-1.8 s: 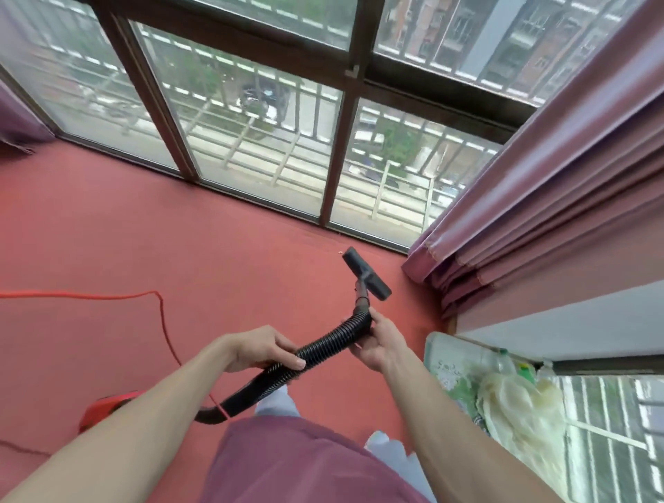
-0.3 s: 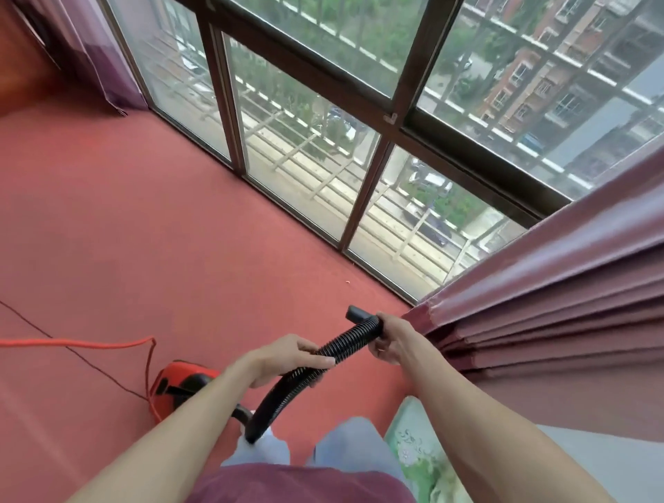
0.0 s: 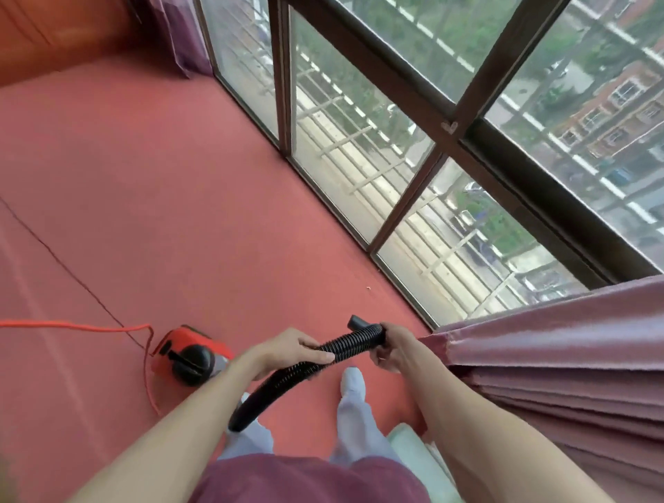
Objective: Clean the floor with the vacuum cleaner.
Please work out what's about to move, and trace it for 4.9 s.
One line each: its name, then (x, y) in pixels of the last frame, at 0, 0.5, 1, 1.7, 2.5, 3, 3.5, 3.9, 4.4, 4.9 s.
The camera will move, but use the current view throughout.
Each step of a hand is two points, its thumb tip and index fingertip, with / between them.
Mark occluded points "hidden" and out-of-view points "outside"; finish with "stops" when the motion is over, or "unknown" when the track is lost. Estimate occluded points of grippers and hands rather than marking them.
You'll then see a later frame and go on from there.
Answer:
red vacuum cleaner with black hose and nozzle: (348, 344) (365, 338) (346, 352) (320, 323) (307, 310) (313, 313) (322, 325) (324, 329) (328, 315) (318, 303)
left hand: (336, 360)/(328, 367) (364, 345)/(355, 357) (340, 353)/(332, 366) (312, 337)/(310, 332) (304, 324)/(301, 320) (310, 329)/(304, 321) (318, 332)/(318, 333) (315, 337)/(316, 334) (323, 327)/(322, 319) (312, 314)/(313, 310)
right hand: (372, 329)/(377, 334) (373, 311)/(377, 316) (358, 337)/(357, 344) (339, 308)/(333, 311) (321, 297)/(314, 299) (327, 300)/(319, 301) (332, 304)/(326, 309) (340, 312)/(333, 312) (345, 297)/(338, 296) (332, 287)/(325, 289)

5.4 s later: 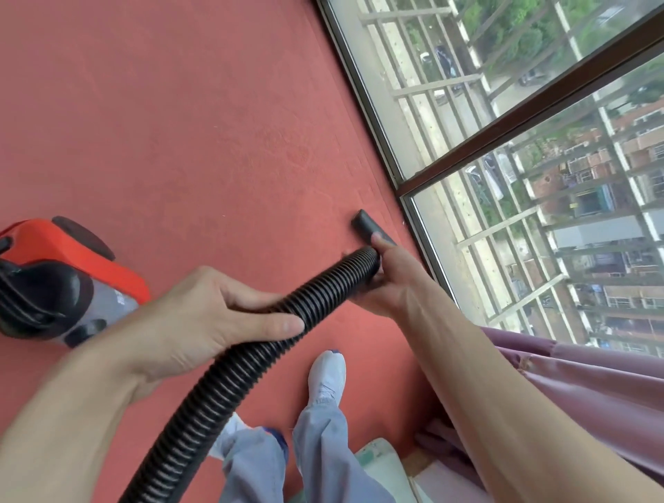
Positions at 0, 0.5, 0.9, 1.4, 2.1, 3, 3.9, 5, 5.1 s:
red vacuum cleaner with black hose and nozzle: (334, 285) (340, 263) (300, 176) (295, 195) (281, 208) (69, 304) (110, 377) (68, 364) (58, 348)
left hand: (308, 327)/(319, 306) (317, 286)/(325, 271) (275, 166)/(282, 162) (246, 143)/(263, 161) (223, 147)/(242, 177) outside (34, 479)/(56, 486) outside outside
right hand: (366, 231)/(348, 248) (373, 227)/(370, 233) (347, 175)/(336, 182) (341, 204)/(332, 210) (337, 218)/(323, 219) (140, 232)/(143, 250) (141, 281)/(149, 296) (136, 282)/(131, 302) (119, 271)/(121, 288)

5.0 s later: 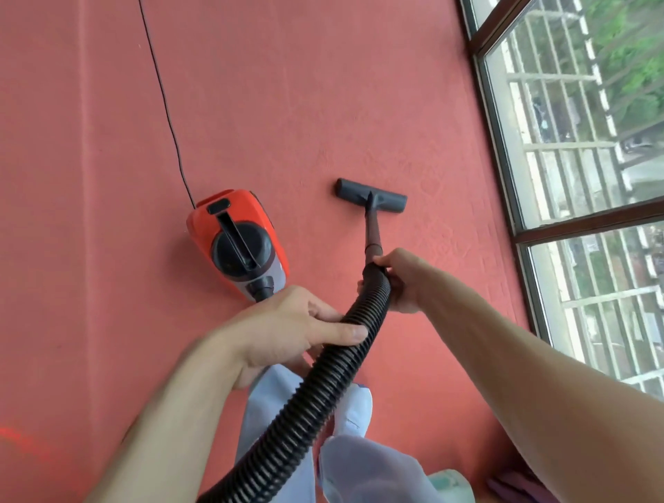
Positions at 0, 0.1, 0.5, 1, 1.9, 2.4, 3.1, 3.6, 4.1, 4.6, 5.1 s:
red vacuum cleaner with black hose and nozzle: (367, 309) (357, 296) (370, 298) (353, 266) (312, 253) (327, 241) (357, 453) outside hidden hidden hidden
left hand: (369, 337)/(362, 357) (354, 318)/(351, 336) (356, 306)/(350, 326) (333, 253)/(325, 277) (322, 218)/(309, 240) (314, 234)/(287, 256) outside unknown
right hand: (373, 264)/(366, 278) (361, 253)/(356, 266) (375, 261)/(371, 275) (368, 244)/(360, 256) (351, 220)/(342, 233) (347, 222)/(337, 233) (393, 410)/(379, 397) outside outside outside unknown

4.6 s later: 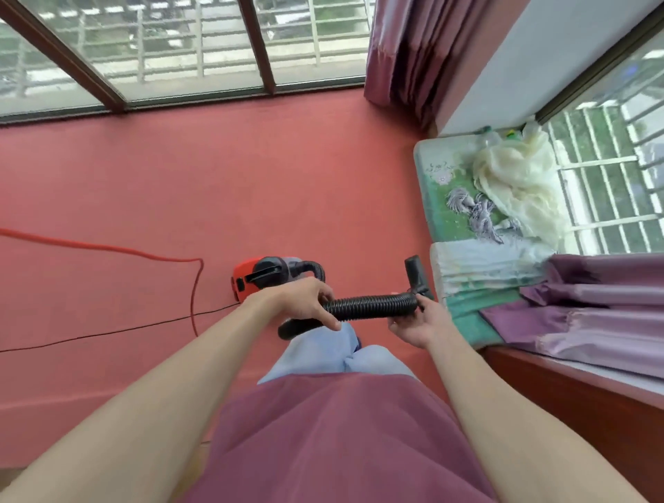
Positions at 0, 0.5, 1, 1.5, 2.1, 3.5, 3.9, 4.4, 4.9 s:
red vacuum cleaner with black hose and nozzle: (371, 306) (389, 385) (381, 435) (379, 432) (373, 405) (369, 420) (338, 458) (290, 463) (183, 467)
left hand: (342, 328)/(335, 316) (352, 415)/(349, 394) (367, 441)/(340, 437) (374, 435)/(340, 421) (372, 416)/(345, 406) (364, 432)/(346, 434) (325, 475)/(313, 461) (239, 490)/(241, 473) (118, 469)/(141, 451)
right hand: (409, 296)/(393, 297) (429, 373)/(414, 371) (422, 423)/(409, 420) (407, 424)/(399, 423) (393, 394)/(389, 395) (399, 404)/(392, 405) (376, 446)/(362, 438) (356, 461)/(341, 452) (254, 498)/(246, 476)

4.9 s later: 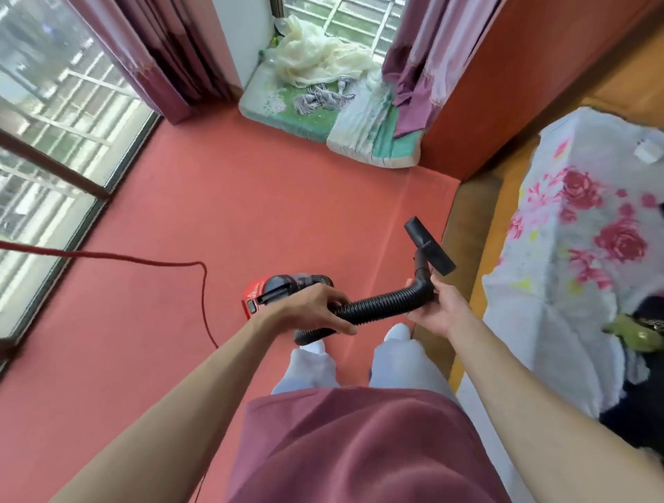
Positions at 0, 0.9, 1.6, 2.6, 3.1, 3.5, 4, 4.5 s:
red vacuum cleaner with black hose and nozzle: (382, 306) outside outside outside outside outside outside outside
left hand: (355, 331)/(352, 320) outside outside outside outside outside outside outside
right hand: (430, 273)/(413, 277) outside outside outside outside outside outside outside

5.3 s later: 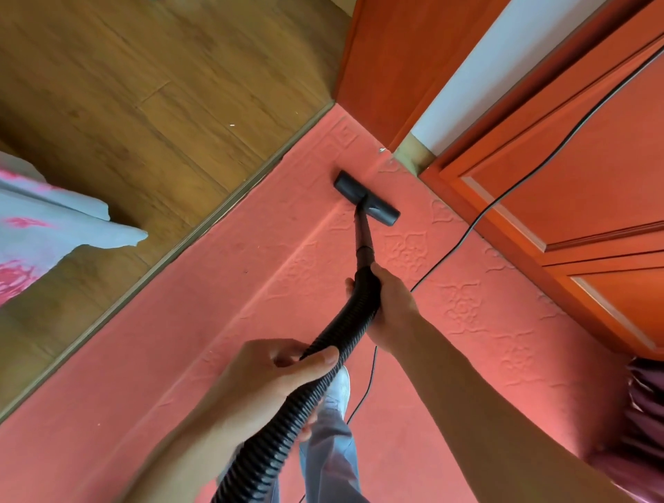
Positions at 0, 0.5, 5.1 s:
red vacuum cleaner with black hose and nozzle: (350, 324) (384, 343) (288, 370)
left hand: (345, 366)/(332, 383) (398, 385)/(370, 402) (246, 399)/(246, 420)
right hand: (366, 266)/(355, 273) (400, 287)/(376, 289) (331, 318)/(324, 323)

